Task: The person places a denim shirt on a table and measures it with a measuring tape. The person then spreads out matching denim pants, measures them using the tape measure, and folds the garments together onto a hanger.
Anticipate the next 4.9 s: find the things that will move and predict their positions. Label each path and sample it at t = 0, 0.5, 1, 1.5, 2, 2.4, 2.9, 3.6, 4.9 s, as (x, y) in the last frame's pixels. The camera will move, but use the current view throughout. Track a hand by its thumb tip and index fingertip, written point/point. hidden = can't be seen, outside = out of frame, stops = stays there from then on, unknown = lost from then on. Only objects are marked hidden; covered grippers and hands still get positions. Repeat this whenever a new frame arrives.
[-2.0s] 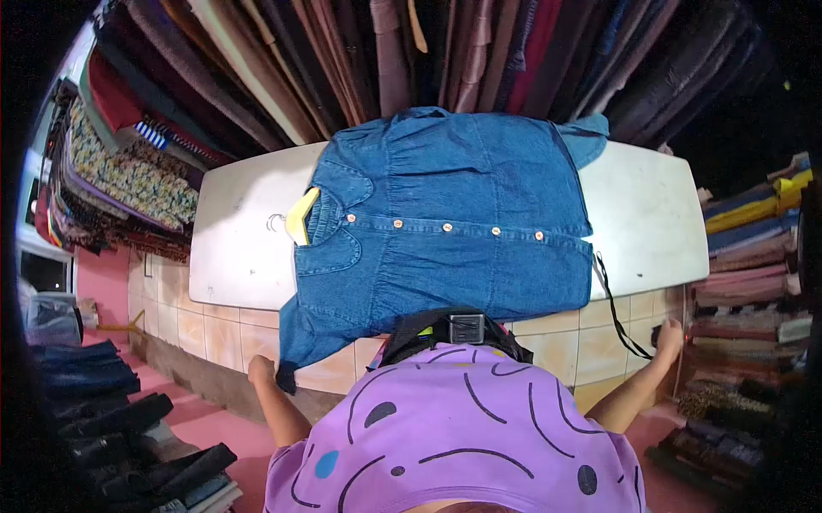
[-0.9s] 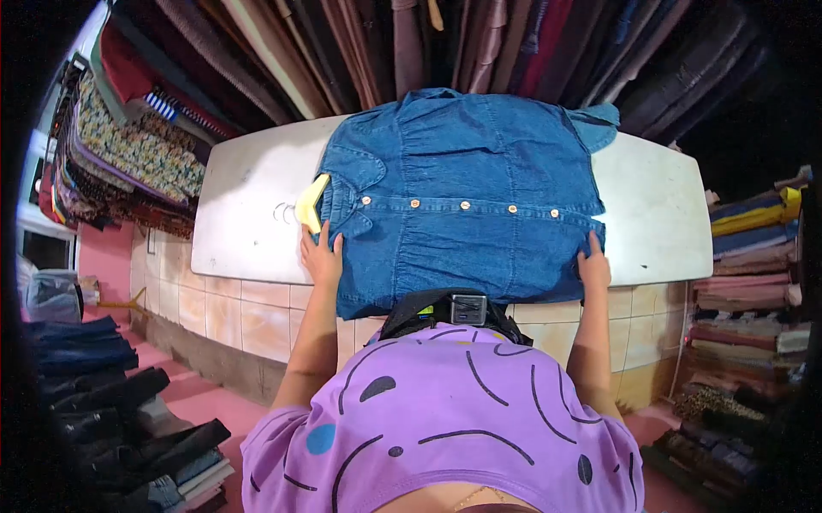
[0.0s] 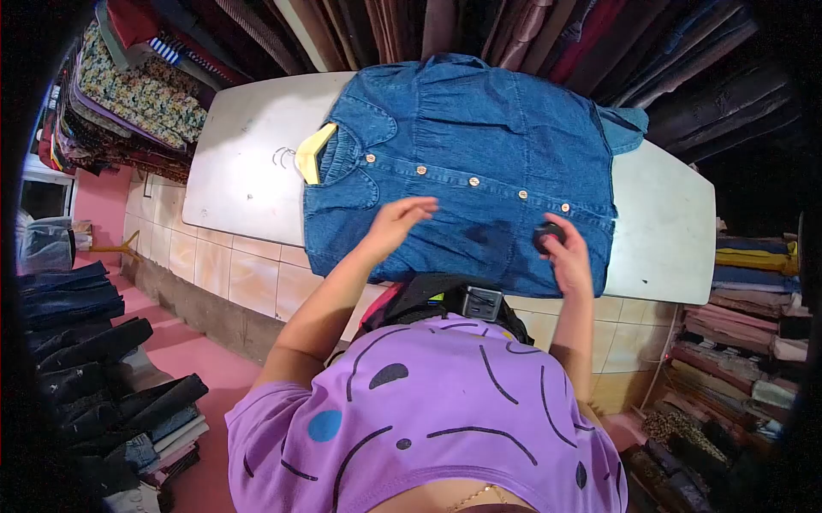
black retractable tape measure: (548, 237) (482, 223) (447, 187) (431, 184) (439, 184) (478, 192) (525, 207) (603, 233) (625, 242)
left hand: (423, 210)/(433, 202) (465, 218)/(467, 221) (320, 160)/(318, 161) (330, 169)/(327, 155) (345, 181)/(334, 162) stops
right hand: (544, 237)/(547, 216) (482, 230)/(484, 212) (446, 194)/(446, 178) (433, 192)/(433, 176) (441, 192)/(444, 178) (479, 201)/(483, 187) (524, 215)/(529, 200) (596, 240)/(600, 227) (621, 249)/(624, 237)

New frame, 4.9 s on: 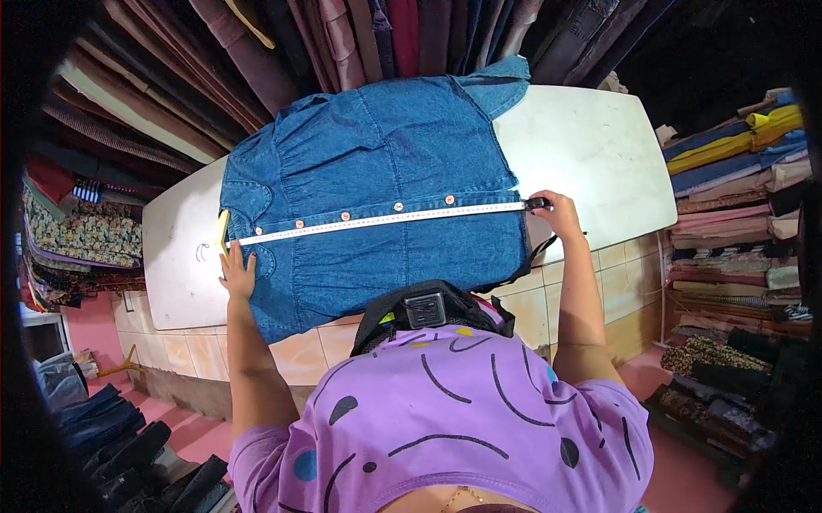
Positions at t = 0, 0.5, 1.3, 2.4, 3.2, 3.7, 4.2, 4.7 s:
blue denim button-up shirt: (375, 203) (375, 203) (375, 203) (343, 205) (358, 202) (346, 201) (359, 193) (352, 205)
blue denim pants: (498, 90) (498, 90) (498, 90) (536, 170) (512, 226) (511, 200) (511, 162) (531, 188)
black retractable tape measure: (537, 204) (537, 204) (588, 301) (569, 232) (558, 222) (604, 191) (500, 112) (561, 120)
right hand: (536, 213)/(534, 199) (536, 213)/(533, 198) (600, 289)/(592, 285) (564, 205)/(580, 197) (550, 204)/(553, 194) (600, 173)/(608, 166) (487, 96)/(485, 67) (547, 94)/(557, 90)

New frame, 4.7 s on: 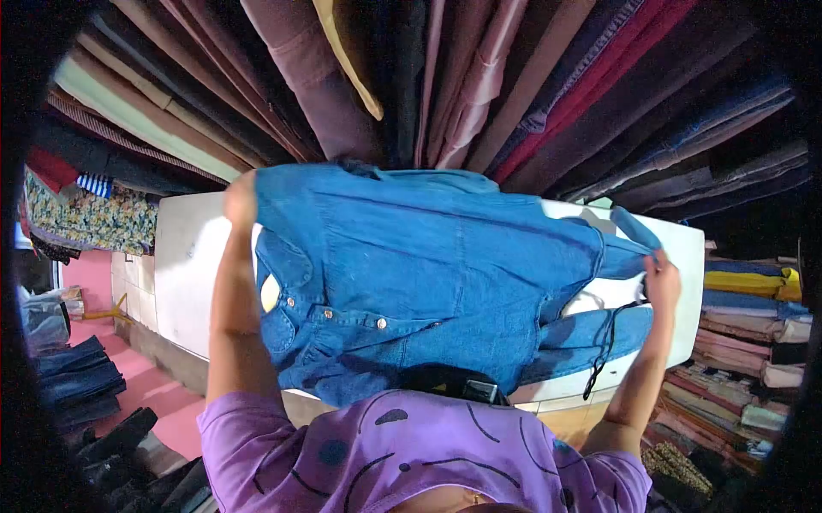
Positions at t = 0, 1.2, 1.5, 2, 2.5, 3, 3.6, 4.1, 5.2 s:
blue denim button-up shirt: (405, 276) (339, 287) (317, 291) (300, 294) (250, 292) stops
blue denim pants: (584, 314) (537, 267) (510, 271) (498, 274) (492, 287) (467, 293) (498, 280) (493, 280) (487, 264)
black retractable tape measure: (646, 290) (648, 346) (635, 359) (622, 356) (627, 358) (639, 396) (669, 365) (650, 349) (651, 355)
left hand: (249, 173)/(250, 172) (192, 344)/(182, 341) (195, 319)/(178, 313) (321, 279)/(313, 266) (406, 302)/(403, 263) (393, 323)/(397, 304) (389, 403)/(397, 395) (494, 338)/(505, 328) (516, 336)/(529, 307)
right hand: (647, 259)/(655, 253) (650, 323)/(657, 317) (639, 339)/(652, 322) (626, 340)/(640, 316) (633, 344)/(643, 332) (650, 379)/(657, 372) (677, 351)/(681, 344) (658, 333)/(657, 323) (652, 336)/(665, 320)

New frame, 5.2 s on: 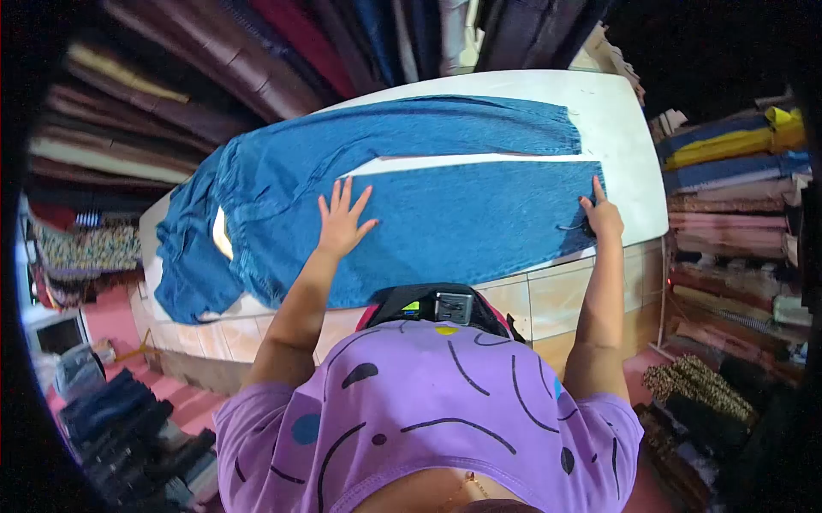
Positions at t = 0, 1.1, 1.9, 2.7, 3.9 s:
black retractable tape measure: (591, 226) (557, 388) (267, 259) (268, 244) (271, 240)
left hand: (372, 222)/(369, 188) (253, 265)/(242, 250) (250, 259)/(265, 254) (238, 256)/(245, 249) (232, 247)/(229, 247)
right hand: (581, 200)/(595, 178) (572, 426)/(562, 421) (264, 268)/(267, 252) (260, 243)/(267, 240) (275, 245)/(272, 234)

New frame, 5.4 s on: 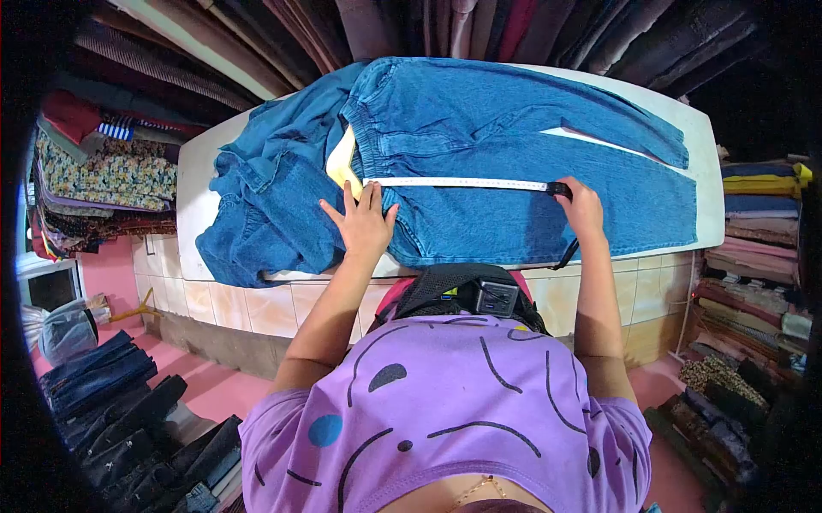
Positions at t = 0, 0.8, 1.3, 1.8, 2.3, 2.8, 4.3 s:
black retractable tape measure: (559, 189) (637, 192) (671, 200) (696, 210) (714, 213) (716, 213) (698, 208)
left hand: (392, 207)/(376, 185) (401, 202)/(376, 183) (405, 199)/(376, 184) (399, 198)/(375, 183) (400, 201)/(376, 183) (396, 202)/(372, 182) (469, 192)/(480, 173)
right hand: (560, 198)/(562, 183) (632, 199)/(634, 187) (661, 206)/(663, 194) (683, 214)/(684, 203) (700, 216)/(699, 206) (703, 217)/(702, 206) (696, 215)/(699, 204)

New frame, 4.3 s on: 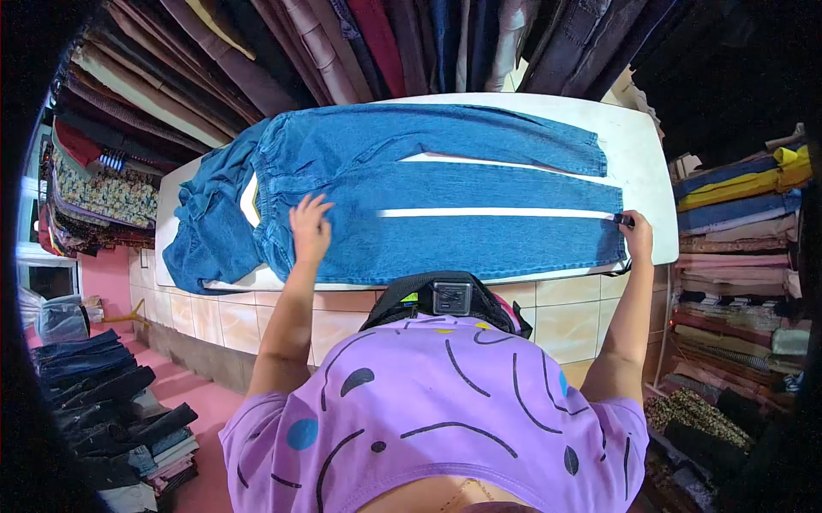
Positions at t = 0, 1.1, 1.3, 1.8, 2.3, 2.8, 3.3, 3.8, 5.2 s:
black retractable tape measure: (624, 219) (411, 232) (408, 222) (410, 210) (411, 210) (415, 260) (413, 295) (414, 298) (664, 251)
left hand: (322, 221)/(329, 204) (405, 216)/(409, 223) (406, 195)/(405, 194) (406, 162)/(407, 159) (399, 181)/(409, 162) (399, 181)/(409, 161) (399, 181)/(408, 160) (398, 180)/(408, 160) (315, 233)/(318, 216)
right hand: (622, 228)/(625, 214) (402, 234)/(414, 230) (401, 225)/(415, 227) (405, 211)/(420, 214) (405, 212)/(419, 214) (408, 262)/(422, 265) (408, 297)/(423, 300) (408, 299)/(423, 303) (660, 249)/(676, 251)

